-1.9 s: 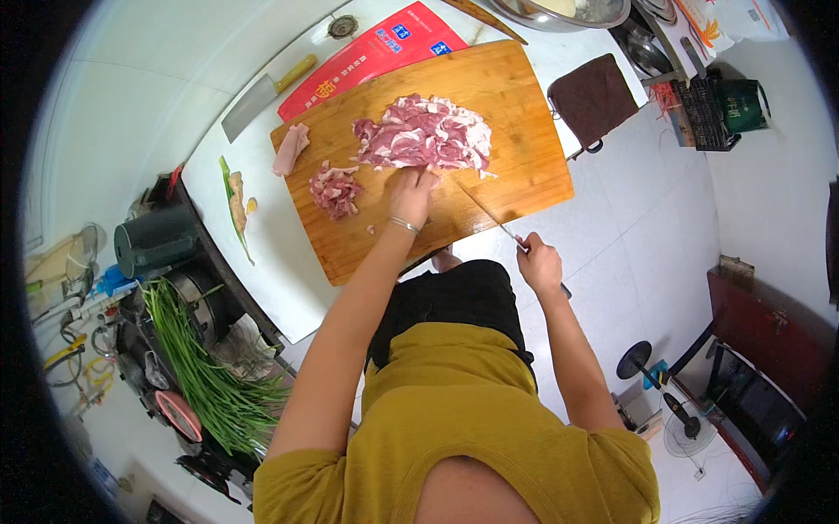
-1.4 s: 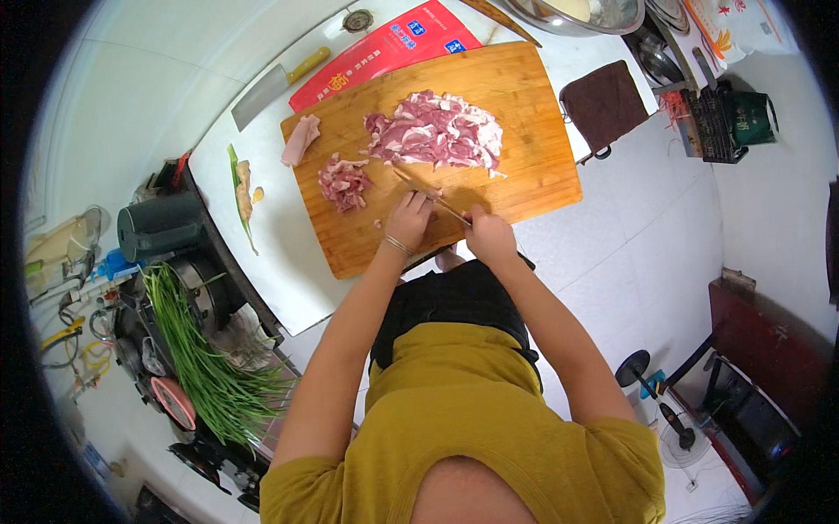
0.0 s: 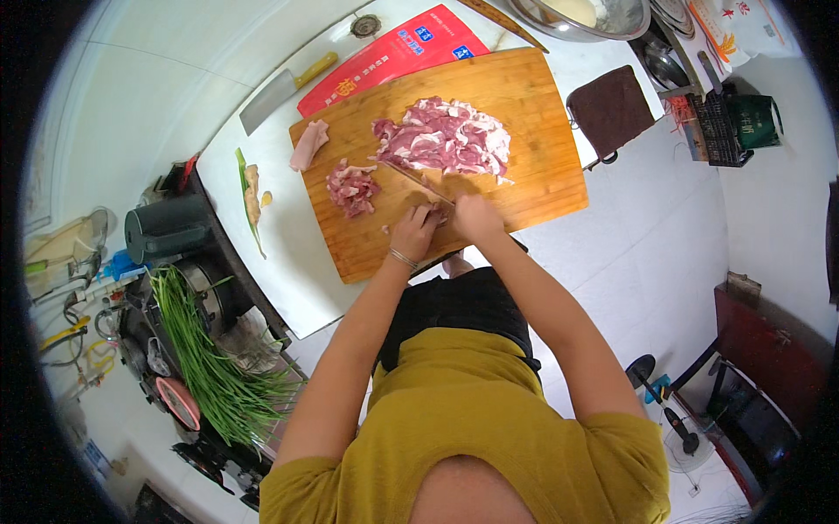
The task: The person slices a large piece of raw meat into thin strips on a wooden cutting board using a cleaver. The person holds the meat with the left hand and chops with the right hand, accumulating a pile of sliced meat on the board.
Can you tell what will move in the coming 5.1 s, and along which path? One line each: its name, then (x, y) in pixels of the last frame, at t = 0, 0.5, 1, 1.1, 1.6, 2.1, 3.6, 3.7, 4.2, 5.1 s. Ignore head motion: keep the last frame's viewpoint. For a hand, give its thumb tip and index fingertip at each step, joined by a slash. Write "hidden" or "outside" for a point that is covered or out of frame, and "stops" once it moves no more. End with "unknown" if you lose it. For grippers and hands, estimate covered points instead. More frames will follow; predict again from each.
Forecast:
black-handled cleaver: (433, 190) (447, 208) (452, 214) (466, 222) (454, 209) (450, 201) (456, 228) (441, 216) (462, 202) (446, 221)
right hand: (463, 213)/(466, 210) (474, 236)/(477, 230) (473, 241)/(479, 233) (483, 250)/(490, 242) (480, 230)/(482, 228) (468, 223)/(472, 218) (477, 250)/(479, 244) (463, 240)/(464, 234) (482, 227)/(485, 227) (467, 247)/(471, 239)

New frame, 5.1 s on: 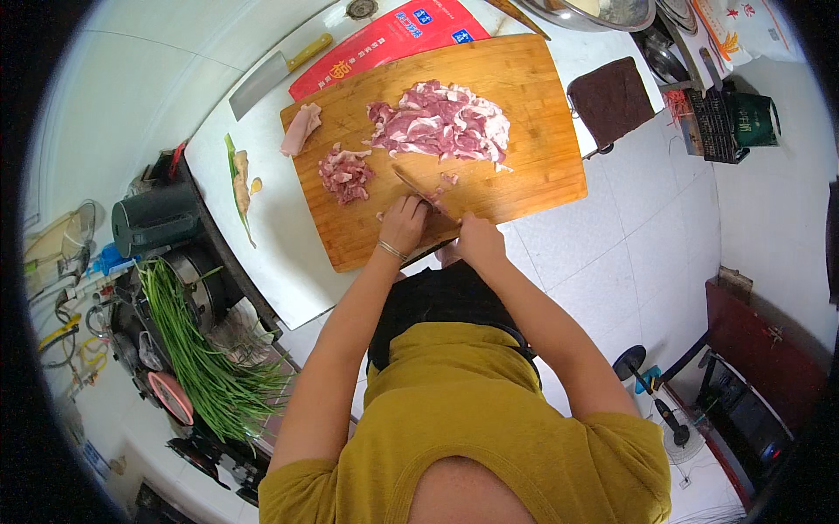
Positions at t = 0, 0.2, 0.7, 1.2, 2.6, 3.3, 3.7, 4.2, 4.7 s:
black-handled cleaver: (442, 208) (445, 209) (457, 213) (455, 193) (456, 210) (440, 192) (437, 209) (428, 205) (452, 199)
left hand: (423, 216)/(423, 207) (424, 216)/(425, 206) (424, 212)/(424, 204) (435, 199)/(427, 197) (423, 210)/(424, 203) (428, 211)/(429, 202) (417, 220)/(423, 204) (419, 224)/(422, 214) (430, 212)/(432, 197)
right hand: (463, 236)/(468, 228) (469, 234)/(471, 230) (475, 242)/(480, 239) (471, 213)/(477, 212) (478, 240)/(483, 236) (466, 214)/(469, 208) (461, 235)/(464, 229) (452, 229)/(456, 223) (479, 224)/(480, 218)

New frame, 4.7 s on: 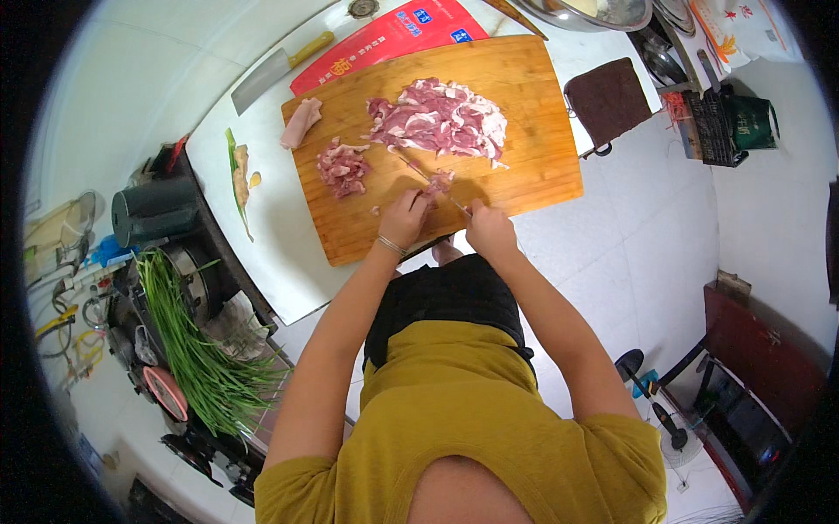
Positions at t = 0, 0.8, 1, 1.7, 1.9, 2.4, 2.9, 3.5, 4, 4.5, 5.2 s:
black-handled cleaver: (448, 195) (440, 198) (438, 185) (451, 210) (424, 188) (435, 210) (419, 193) (455, 206) (444, 192) (446, 195) (443, 206)
left hand: (426, 209)/(429, 193) (428, 211)/(429, 203) (424, 209)/(424, 198) (427, 215)/(429, 207) (426, 216)/(430, 208) (419, 218)/(423, 204) (420, 214)/(424, 203) (416, 215)/(421, 202) (415, 214)/(419, 204) (407, 209)/(409, 198) (414, 211)/(417, 203)
right hand: (474, 220)/(476, 215) (463, 217)/(464, 214) (458, 205)/(463, 203) (466, 239)/(476, 233) (449, 215)/(452, 210) (459, 233)/(462, 226) (443, 222)/(447, 214) (479, 233)/(481, 229) (467, 215)/(469, 207) (463, 216)/(468, 213) (462, 229)/(466, 224)

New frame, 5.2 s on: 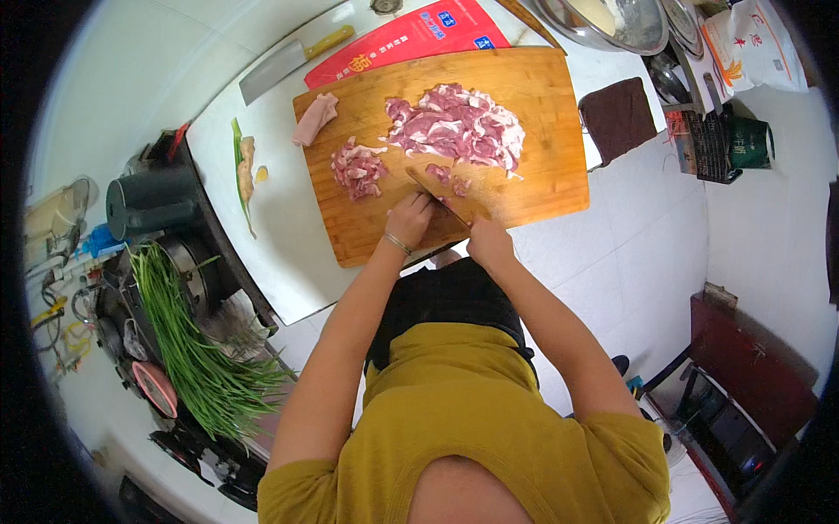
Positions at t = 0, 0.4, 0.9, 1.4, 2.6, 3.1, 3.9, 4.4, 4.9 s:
black-handled cleaver: (455, 211) (445, 190) (446, 207) (456, 205) (416, 179) (409, 178) (429, 211) (449, 210) (500, 227)
small portion of raw meat: (446, 187) (441, 183) (445, 186) (450, 184) (384, 179) (358, 176) hidden hidden hidden
left hand: (427, 214)/(429, 206) (424, 213)/(429, 204) (424, 214)/(427, 204) (413, 208)/(413, 201) (380, 190)/(380, 163) (336, 188)/(334, 176) (415, 185)/(422, 179) (403, 163)/(396, 152) (438, 137)/(435, 113)
right hand: (473, 234)/(476, 229) (461, 208)/(464, 203) (467, 232)/(471, 226) (475, 231)/(478, 227) (412, 210)/(424, 211) (438, 189)/(443, 180) (443, 208)/(439, 199) (477, 210)/(478, 203) (518, 246)/(524, 237)

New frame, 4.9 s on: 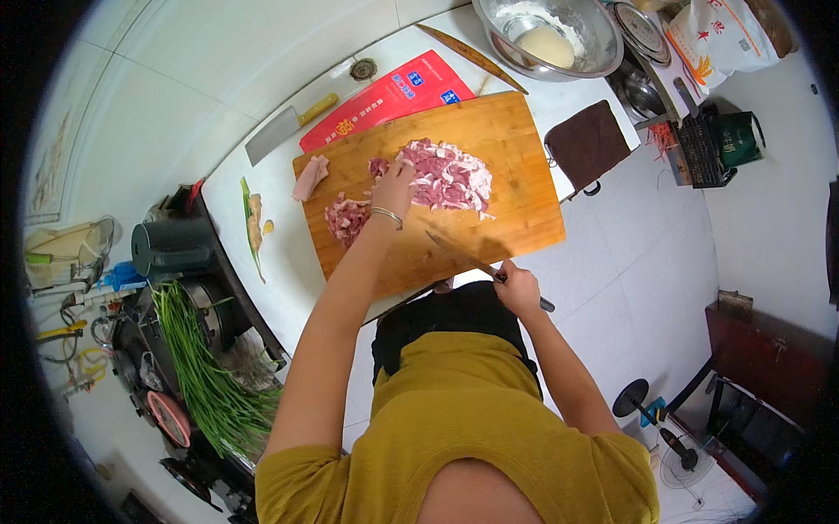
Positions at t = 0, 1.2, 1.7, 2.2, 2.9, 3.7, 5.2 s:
black-handled cleaver: (480, 265) (449, 243) (457, 242) (443, 232) (437, 236) (423, 222) (440, 223)
small portion of raw meat: (404, 166) (431, 229) (436, 232) (434, 233) (437, 234) (431, 234) (426, 240)
left hand: (416, 189)/(411, 168) (428, 252)/(434, 238) (428, 253)/(431, 240) (429, 250)/(434, 236) (427, 255)/(428, 249) (426, 255)/(432, 238) (423, 263)/(427, 247)
right hand: (498, 281)/(503, 272) (469, 253)/(473, 249) (476, 254)/(478, 249) (462, 244)/(467, 241) (461, 249)/(463, 244) (447, 233)/(449, 223) (453, 238)/(457, 231)

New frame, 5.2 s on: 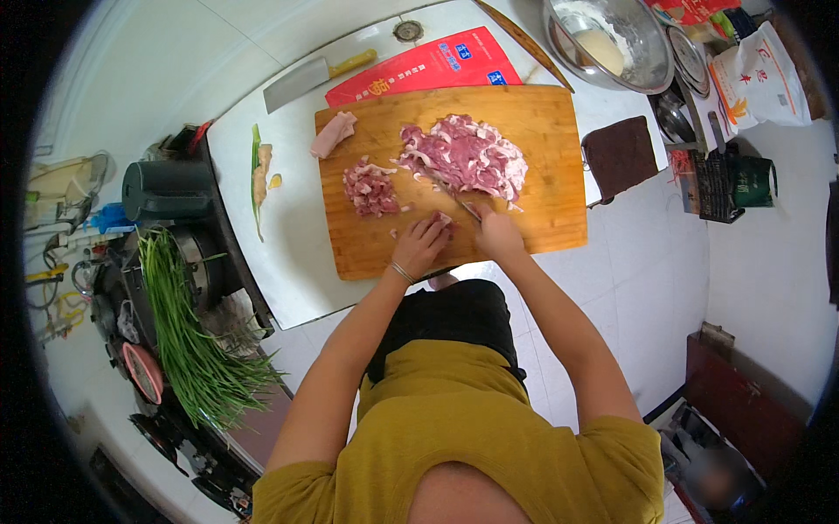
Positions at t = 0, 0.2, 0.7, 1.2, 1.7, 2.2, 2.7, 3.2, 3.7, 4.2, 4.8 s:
black-handled cleaver: (465, 207) (459, 227) (443, 217) (459, 227) (464, 224) (471, 241) (457, 229) (460, 235) (462, 233) (454, 222) (441, 225)
right hand: (476, 224)/(481, 218) (478, 247)/(484, 242) (466, 238)/(468, 232) (481, 251)/(484, 247) (486, 246)/(488, 238) (491, 262)/(491, 255) (482, 252)/(483, 243) (485, 252)/(488, 248) (482, 250)/(486, 245) (484, 248)/(487, 242) (466, 243)/(468, 236)

